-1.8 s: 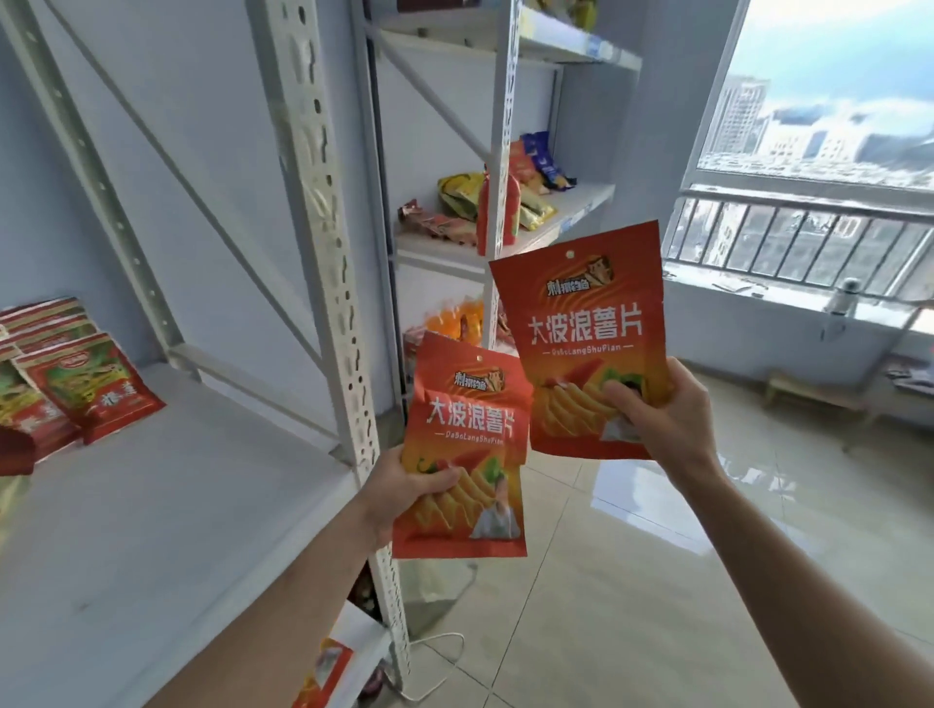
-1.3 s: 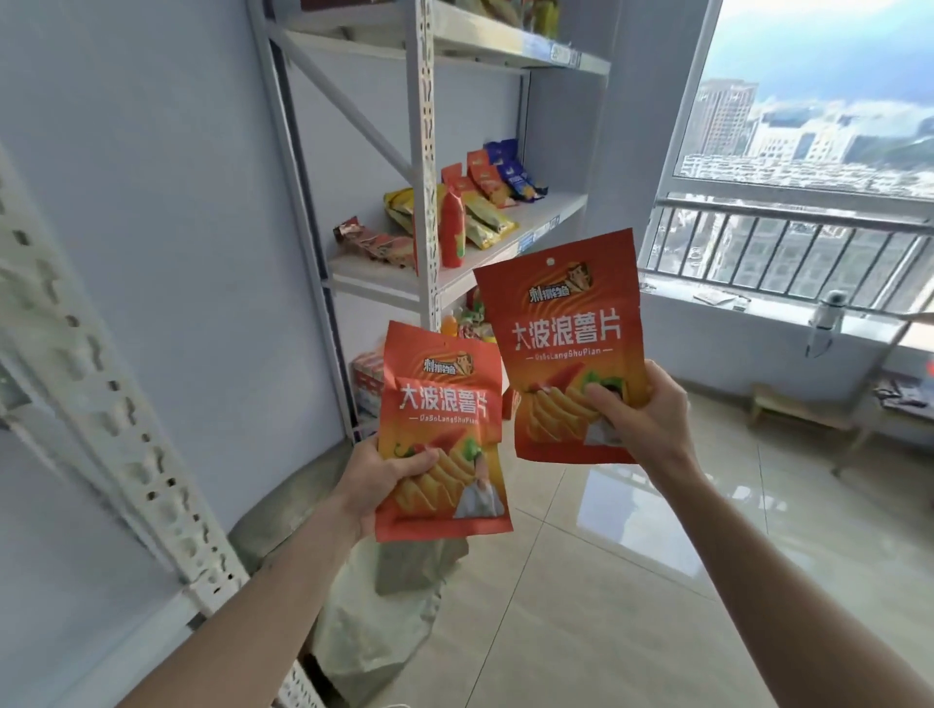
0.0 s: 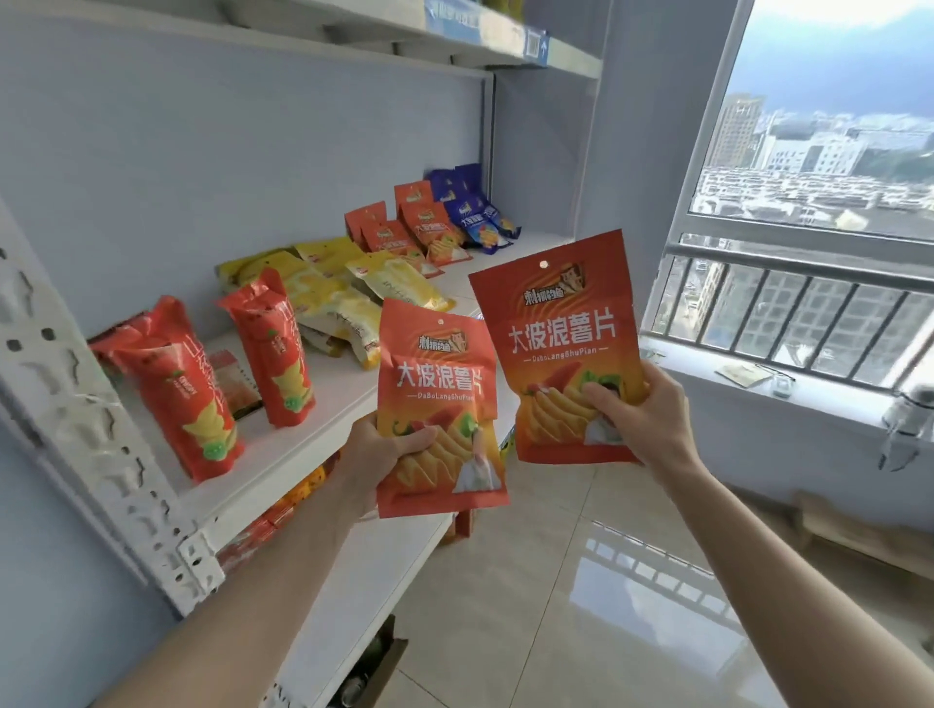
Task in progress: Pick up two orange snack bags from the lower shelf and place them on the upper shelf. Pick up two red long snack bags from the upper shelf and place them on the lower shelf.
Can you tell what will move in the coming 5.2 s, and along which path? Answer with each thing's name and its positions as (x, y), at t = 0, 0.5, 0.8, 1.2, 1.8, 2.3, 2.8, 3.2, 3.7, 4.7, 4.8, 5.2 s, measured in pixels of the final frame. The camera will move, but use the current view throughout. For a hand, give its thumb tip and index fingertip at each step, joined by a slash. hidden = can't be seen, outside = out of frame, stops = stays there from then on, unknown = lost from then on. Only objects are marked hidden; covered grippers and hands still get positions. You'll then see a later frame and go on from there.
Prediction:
orange wavy chips bag: (439, 412) (473, 307) (477, 284) (452, 266) (414, 272) (403, 288) (408, 280) (399, 273) (399, 272) (399, 272) (399, 272) hidden
orange wavy chips bag: (563, 352) (560, 259) (552, 237) (523, 216) (475, 220) (459, 241) (462, 237) (455, 234) (461, 229) hidden hidden hidden
left hand: (442, 428)/(427, 414) (481, 309)/(468, 305) (494, 280)/(483, 278) (477, 259)/(467, 254) (443, 258)/(434, 258) (434, 270)/(404, 264) (458, 281)/(439, 257) (443, 279)/(433, 254) (443, 278)/(428, 258) (366, 373)/(344, 367) (352, 389)/(326, 386) (270, 406)/(202, 426)
right hand: (580, 379)/(602, 360) (571, 276)/(586, 264) (566, 247)/(575, 237) (536, 222)/(541, 213) (486, 225)/(488, 219) (468, 243)/(470, 245) (476, 264)/(461, 244) (471, 261)/(455, 241) (465, 251)/(455, 238) (362, 315)/(330, 292) (351, 326)/(311, 304) (314, 373)/(251, 339)

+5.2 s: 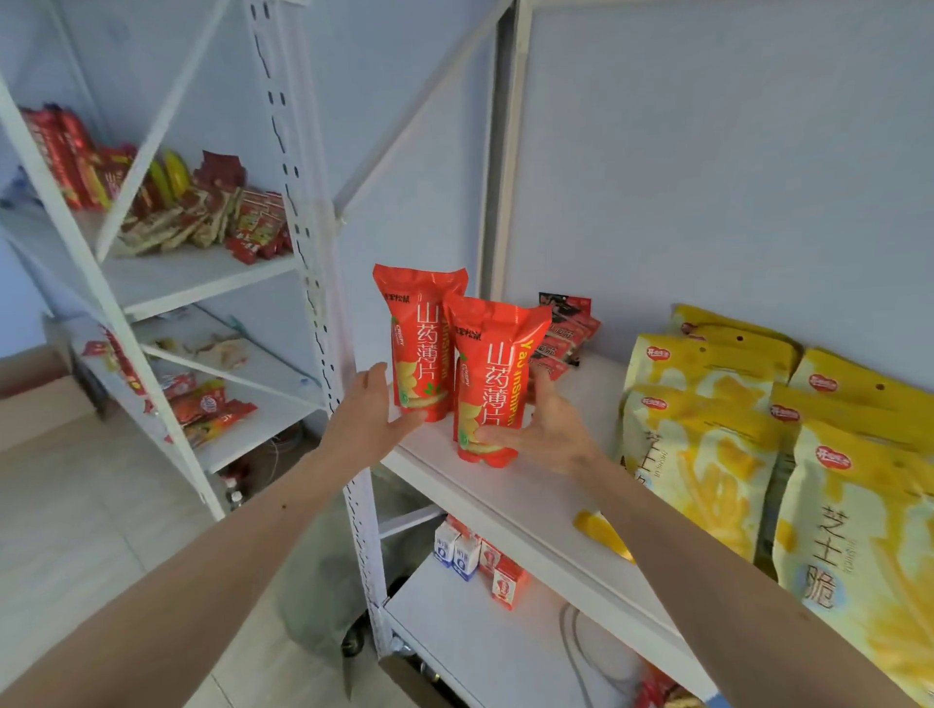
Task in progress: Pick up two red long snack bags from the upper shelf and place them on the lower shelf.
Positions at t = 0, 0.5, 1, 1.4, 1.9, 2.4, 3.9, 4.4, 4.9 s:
long red yam chips bag: (420, 342) (416, 338) (411, 340) (327, 366) (5, 385) outside outside outside outside
long red yam chips bag: (493, 380) (495, 379) (500, 375) (423, 399) (143, 396) outside outside outside (9, 167)
left hand: (425, 411)/(387, 369) (438, 403)/(410, 356) (439, 405)/(410, 359) (370, 436)/(333, 383) (81, 455)/(45, 403) outside outside outside outside/(2, 189)
right hand: (472, 434)/(514, 364) (477, 438)/(499, 382) (487, 434)/(502, 383) (431, 464)/(423, 404) (160, 464)/(171, 404) outside/(14, 342) outside outside (13, 193)/(30, 180)

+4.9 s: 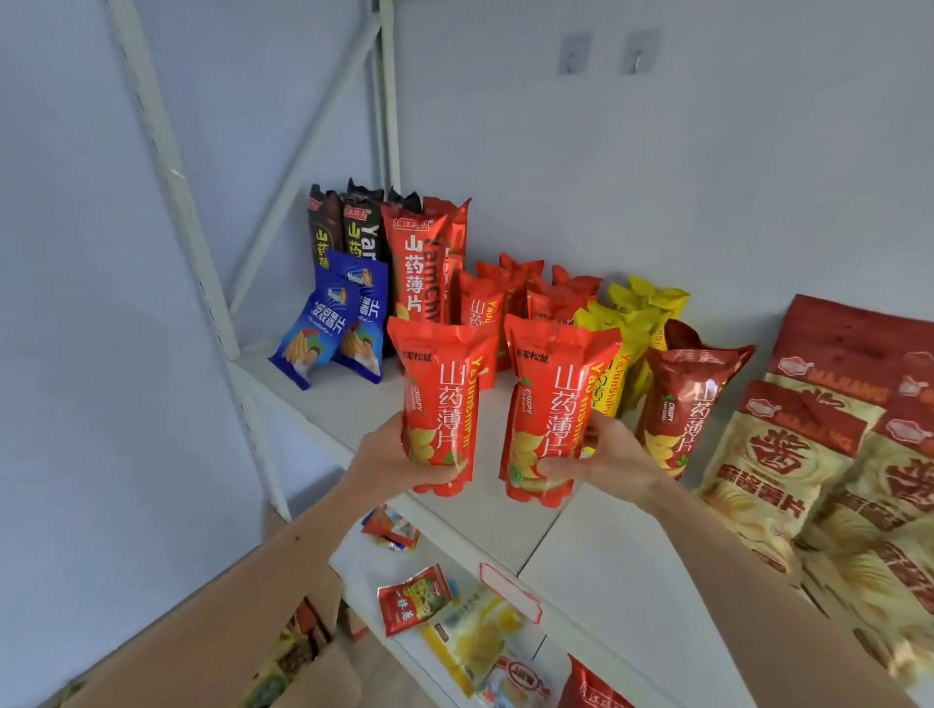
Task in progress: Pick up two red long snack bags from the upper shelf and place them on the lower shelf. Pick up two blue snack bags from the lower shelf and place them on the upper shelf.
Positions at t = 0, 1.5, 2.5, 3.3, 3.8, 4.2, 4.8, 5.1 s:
long red yam chips bag: (441, 404) (459, 339) stops
long red yam chips bag: (553, 410) (516, 358) stops
blue wavy chips bag: (312, 336) (312, 336) (312, 336) (325, 329) (333, 341) (334, 342) (338, 346) (382, 358)
blue wavy chips bag: (360, 312) (360, 312) (360, 312) (365, 307) (372, 314) (369, 313) (378, 321) (425, 347)
left hand: (462, 470)/(431, 417) (459, 392)/(454, 365) (427, 406)/(427, 376) (304, 343)/(297, 323) (305, 351)/(313, 333) (304, 348)/(303, 332) (302, 363)/(318, 350) (337, 375)/(366, 356)
right hand: (537, 468)/(550, 418) (496, 412)/(539, 392) (484, 450)/(516, 434) (351, 364)/(383, 349) (358, 349)/(383, 341) (364, 340)/(373, 342) (377, 348)/(386, 348) (421, 379)/(426, 378)

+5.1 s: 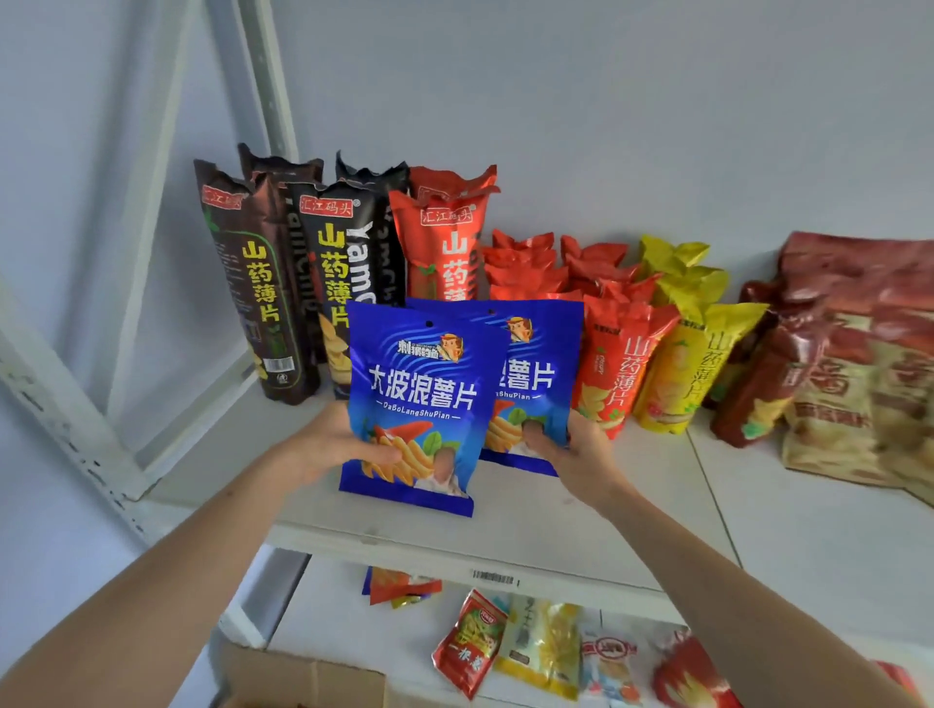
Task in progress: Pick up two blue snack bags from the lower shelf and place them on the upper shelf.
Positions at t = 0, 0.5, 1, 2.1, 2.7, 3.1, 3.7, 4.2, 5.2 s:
blue wavy chips bag: (420, 407) (676, 431) outside outside outside hidden hidden hidden outside
blue wavy chips bag: (528, 385) (840, 457) outside hidden hidden hidden hidden hidden hidden
left hand: (402, 462)/(406, 415) (661, 494)/(655, 446) outside outside outside unknown
right hand: (527, 426)/(528, 423) (833, 509)/(821, 502) outside unknown

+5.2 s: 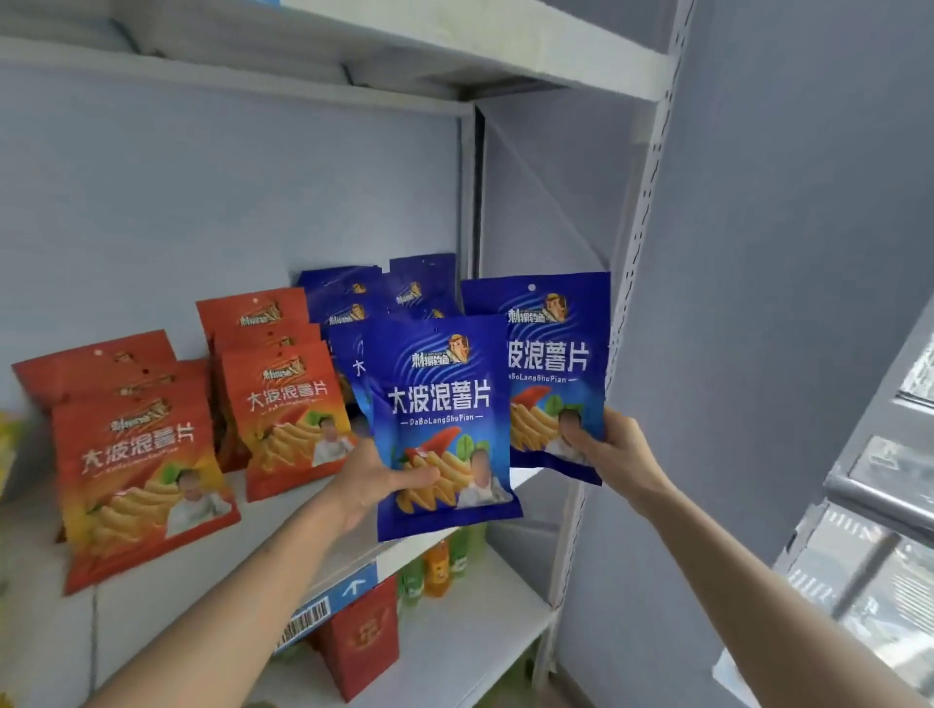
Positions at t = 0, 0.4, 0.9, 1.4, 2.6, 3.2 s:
blue wavy chips bag: (441, 425) (438, 397) (424, 396) (422, 397) (405, 375) (406, 374)
blue wavy chips bag: (549, 375) (518, 348) (497, 356) (478, 364) (468, 353) (470, 353)
left hand: (433, 482)/(429, 444) (450, 432)/(427, 413) (437, 428)/(422, 411) (436, 413)/(374, 384) (438, 431)/(433, 384) (440, 431)/(433, 383)
right hand: (563, 413)/(561, 418) (538, 373)/(537, 381) (513, 361)/(512, 361) (504, 368)/(511, 361) (485, 392)/(477, 361) (487, 389)/(482, 354)

